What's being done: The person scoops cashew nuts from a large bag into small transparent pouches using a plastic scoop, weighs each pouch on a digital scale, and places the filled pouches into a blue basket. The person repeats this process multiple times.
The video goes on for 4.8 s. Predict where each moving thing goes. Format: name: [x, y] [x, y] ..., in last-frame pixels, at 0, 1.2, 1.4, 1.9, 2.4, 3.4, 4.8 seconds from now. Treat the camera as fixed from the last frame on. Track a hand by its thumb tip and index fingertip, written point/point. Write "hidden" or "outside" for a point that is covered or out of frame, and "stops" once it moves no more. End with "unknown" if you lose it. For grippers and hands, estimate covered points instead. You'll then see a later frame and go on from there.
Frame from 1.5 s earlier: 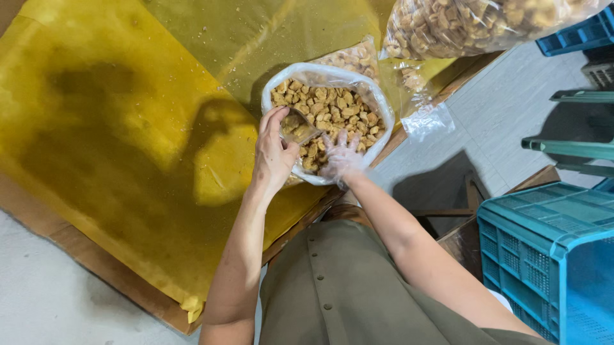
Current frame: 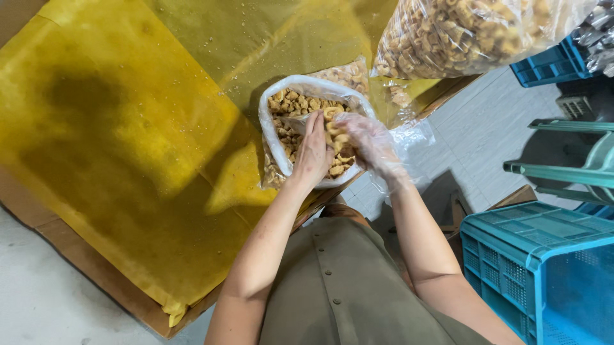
clear pouch of snack pieces: [309, 130] [314, 148] [294, 148] [263, 146] [262, 149] [315, 128] [305, 128]
left hand: [326, 149]/[319, 112] [307, 159]/[312, 123] [280, 163]/[281, 133] [252, 163]/[251, 135] [252, 163]/[252, 134] [307, 142]/[310, 112] [297, 146]/[295, 116]
right hand: [348, 125]/[339, 127] [374, 98]/[370, 98] [328, 132]/[329, 120] [287, 145]/[292, 115] [307, 150]/[303, 130] [366, 106]/[354, 103] [340, 125]/[341, 109]

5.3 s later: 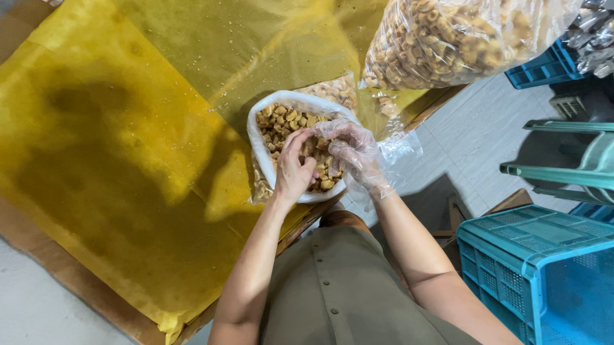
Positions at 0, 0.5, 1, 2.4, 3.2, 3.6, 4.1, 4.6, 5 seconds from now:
clear pouch of snack pieces: [315, 149] [303, 160] [288, 156] [290, 155] [526, 302] [565, 342] outside outside [567, 319]
left hand: [310, 162]/[312, 134] [297, 160]/[302, 140] [278, 169]/[283, 143] [276, 164]/[287, 139] [516, 294]/[539, 291] [574, 332]/[586, 328] [611, 343]/[600, 332] [534, 336]/[574, 340] [589, 308]/[587, 297]
right hand: [334, 150]/[330, 138] [307, 146]/[300, 134] [344, 150]/[341, 147] [337, 130]/[335, 122] [560, 324]/[557, 321] outside outside outside [512, 335]/[499, 326]

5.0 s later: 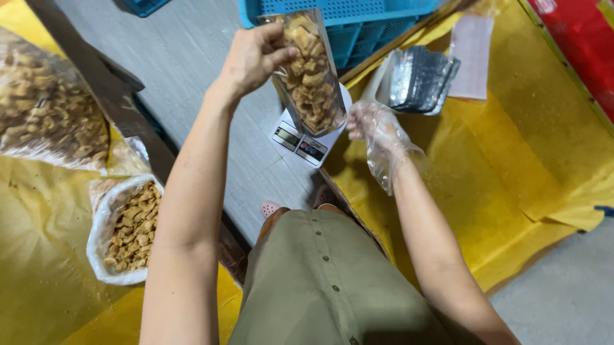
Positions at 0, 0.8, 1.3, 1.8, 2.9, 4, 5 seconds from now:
clear pouch of snack pieces: [308, 74] [142, 169] [127, 182] [109, 173] [97, 194] [0, 283] outside
left hand: [295, 51]/[286, 47] [106, 174]/[102, 150] [63, 276]/[57, 265] [151, 240]/[156, 239] [174, 232]/[172, 232] [6, 293]/outside [49, 289]/[46, 293]
right hand: [356, 107]/[351, 112] [216, 148]/[205, 150] [181, 169]/[179, 173] [170, 164]/[165, 169] [171, 171]/[169, 176] [145, 206]/[142, 210] [124, 221]/[142, 217]

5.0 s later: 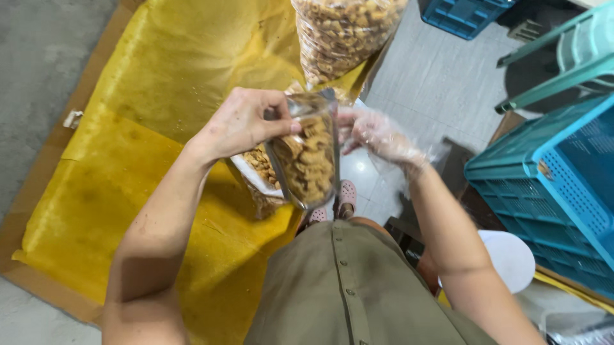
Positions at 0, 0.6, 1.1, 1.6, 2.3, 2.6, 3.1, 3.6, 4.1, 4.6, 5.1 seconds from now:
clear pouch of snack pieces: [306, 150] [388, 245] [488, 275] outside outside outside outside stops
empty silver foil pouch: hidden hidden hidden hidden hidden hidden hidden hidden [607, 310] [587, 184] [372, 125]
left hand: [294, 128]/[283, 126] [343, 166]/[337, 146] [385, 168]/[376, 167] [417, 168]/[406, 149] outside [535, 195]/[555, 192] [553, 190]/[549, 175] [596, 247]/[609, 237] [591, 297]/[587, 289] [552, 172]/[549, 174] [360, 132]/[355, 134]
right hand: [349, 131]/[345, 137] [364, 150]/[371, 156] [406, 177]/[399, 175] [463, 183]/[456, 182] outside [573, 205]/[567, 206] [571, 217]/[572, 198] outside outside outside [387, 124]/[387, 127]

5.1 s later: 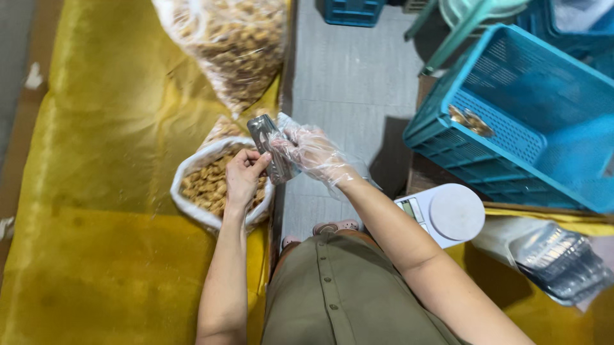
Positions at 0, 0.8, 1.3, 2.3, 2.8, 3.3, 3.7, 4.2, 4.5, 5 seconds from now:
empty silver foil pouch: [271, 149] [196, 160] [185, 184] [208, 139] [210, 136] [201, 143] [201, 142] [190, 161] [200, 162] [194, 157]
left hand: [267, 157]/[264, 160] [212, 185]/[211, 184] [206, 188]/[204, 191] [222, 156]/[220, 147] [225, 156]/[222, 149] [221, 160]/[220, 155] [213, 163]/[184, 153] [185, 185]/[170, 180] [183, 202]/[180, 198] [165, 204]/[166, 200]
right hand: [273, 146]/[282, 147] [193, 185]/[198, 183] [192, 188]/[197, 193] [225, 149]/[232, 148] [228, 149]/[229, 148] [222, 150]/[230, 152] [204, 142]/[211, 141] [196, 163]/[188, 160] [221, 132]/[216, 131] [219, 130]/[215, 130]

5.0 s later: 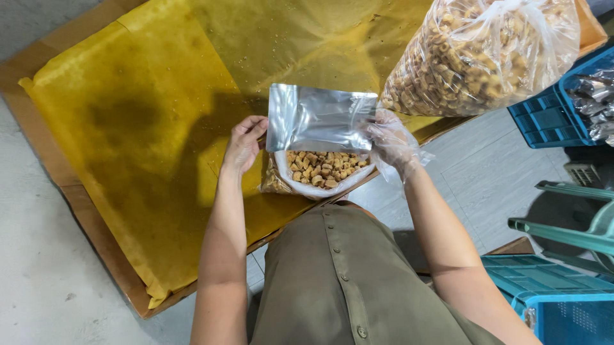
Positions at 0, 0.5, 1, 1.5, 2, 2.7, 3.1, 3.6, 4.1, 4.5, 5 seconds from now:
empty silver foil pouch: [321, 120] [319, 116] [317, 114] [300, 131] [312, 123] [309, 114] [309, 117] [311, 117] [312, 118] [309, 126] [313, 122]
left hand: [264, 123]/[266, 119] [283, 127]/[283, 123] [279, 122]/[285, 122] [283, 134]/[259, 126] [320, 153]/[312, 125] [313, 151]/[306, 126] [310, 148]/[305, 125] [307, 145]/[306, 126] [300, 138]/[301, 121] [276, 136]/[278, 126] [257, 144]/[265, 137]
right hand: [360, 127]/[358, 122] [339, 121]/[347, 99] [347, 121]/[347, 118] [336, 142]/[322, 129] [321, 148]/[316, 139] [317, 139]/[310, 129] [316, 139]/[308, 128] [320, 138]/[313, 125] [317, 132]/[317, 130] [328, 137]/[313, 124] [367, 129]/[348, 114]

